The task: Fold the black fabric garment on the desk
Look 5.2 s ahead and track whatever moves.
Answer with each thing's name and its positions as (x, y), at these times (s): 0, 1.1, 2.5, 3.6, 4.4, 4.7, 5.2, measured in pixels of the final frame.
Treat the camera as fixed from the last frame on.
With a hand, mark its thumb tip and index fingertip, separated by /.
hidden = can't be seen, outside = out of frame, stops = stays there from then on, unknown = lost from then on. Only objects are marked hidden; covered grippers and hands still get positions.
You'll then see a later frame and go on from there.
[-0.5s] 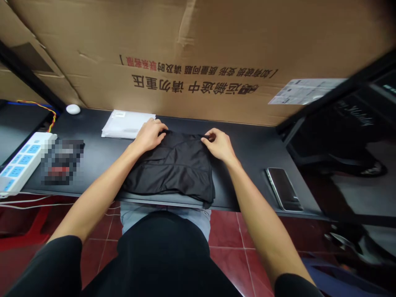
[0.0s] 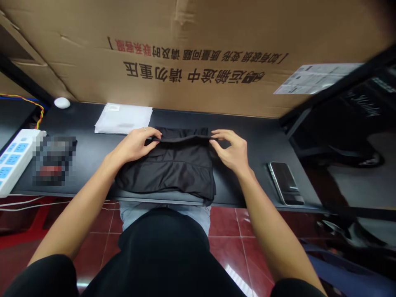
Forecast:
black fabric garment: (170, 167) (169, 171) (170, 158) (152, 157) (168, 160) (165, 158) (168, 155)
left hand: (157, 142)/(161, 140) (135, 188)/(146, 175) (134, 146)/(132, 140) (102, 149)/(97, 154) (163, 169)/(160, 170) (139, 156)/(133, 161) (142, 156)/(132, 158)
right hand: (211, 140)/(211, 138) (206, 195)/(200, 178) (206, 146)/(209, 149) (145, 185)/(139, 164) (170, 176)/(166, 177) (167, 170)/(160, 161) (159, 179)/(153, 167)

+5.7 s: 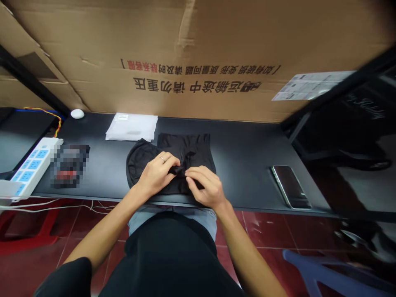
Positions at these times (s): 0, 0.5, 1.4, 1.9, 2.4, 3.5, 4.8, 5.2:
black fabric garment: (182, 167) (178, 167) (177, 165) (186, 167) (191, 161) (175, 156) (177, 156) hidden
frosted plastic pouch: (132, 127) (132, 127) (132, 127) (134, 127) (139, 126) (177, 135) (178, 146) (179, 151)
left hand: (172, 169)/(178, 166) (168, 163)/(160, 160) (176, 154)/(173, 155) (128, 138)/(129, 132) (130, 130)/(132, 126) (158, 149)/(166, 146) (166, 152)/(172, 151) (159, 158)/(154, 157)
right hand: (188, 178)/(181, 174) (193, 171)/(183, 168) (188, 168)/(172, 161) (197, 171)/(176, 156) (196, 162)/(186, 146) (184, 156)/(172, 144) (184, 159)/(175, 147) (186, 167)/(179, 159)

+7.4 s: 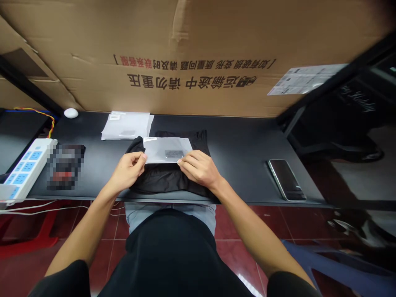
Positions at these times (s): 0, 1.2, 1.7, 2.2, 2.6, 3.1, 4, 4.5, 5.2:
black fabric garment: (168, 175) (168, 175) (168, 175) (168, 175) (173, 166) (173, 165) (173, 171) (172, 172) (171, 173)
frosted plastic pouch: (168, 150) (226, 118) (236, 125) stops
left hand: (148, 155)/(139, 168) (170, 157)/(171, 159) (164, 166)/(167, 154) (161, 158)/(162, 145) (162, 133)/(161, 128) (156, 138)/(159, 137) (162, 167)/(168, 151) (144, 195)/(154, 168) (134, 189)/(139, 184)
right hand: (180, 162)/(182, 167) (237, 131)/(230, 111) (231, 135)/(227, 123) (222, 127)/(222, 117) (200, 132)/(202, 130) (211, 136)/(208, 133) (194, 170)/(186, 155) (209, 202)/(200, 181) (210, 195)/(202, 189)

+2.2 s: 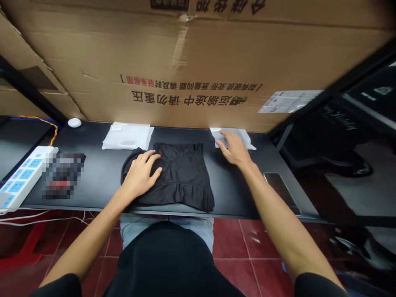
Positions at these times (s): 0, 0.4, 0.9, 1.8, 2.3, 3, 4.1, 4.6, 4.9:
black fabric garment: (172, 177) (171, 177) (170, 177) (170, 182) (169, 183) (168, 184) (170, 169) (166, 168) (161, 168)
left hand: (159, 168)/(160, 156) (161, 144)/(160, 138) (155, 149)/(158, 147) (160, 178)/(166, 161) (140, 205)/(152, 178) (131, 199)/(136, 194) (137, 158)/(138, 159) (134, 160)/(127, 157) (128, 168)/(123, 165)
right hand: (218, 140)/(218, 131) (197, 144)/(199, 142) (207, 148)/(205, 145) (191, 181)/(184, 166) (206, 214)/(197, 192) (206, 206)/(199, 201) (202, 157)/(206, 167) (199, 158)/(202, 149) (162, 187)/(155, 167)

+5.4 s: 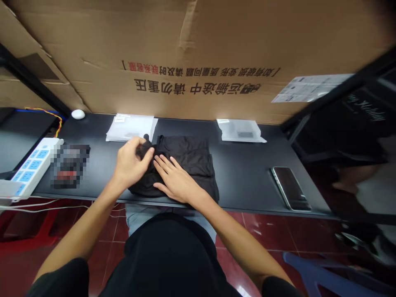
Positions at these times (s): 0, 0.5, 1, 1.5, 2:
black fabric garment: (167, 160) (179, 161) (174, 162) (172, 157) (186, 171)
left hand: (150, 148)/(146, 148) (180, 174)/(184, 170) (163, 161)/(155, 162) (167, 157)/(162, 148) (180, 178)/(183, 167)
right hand: (154, 183)/(152, 162) (191, 176)/(180, 168) (184, 177)/(176, 171) (170, 180)/(161, 171) (197, 176)/(185, 167)

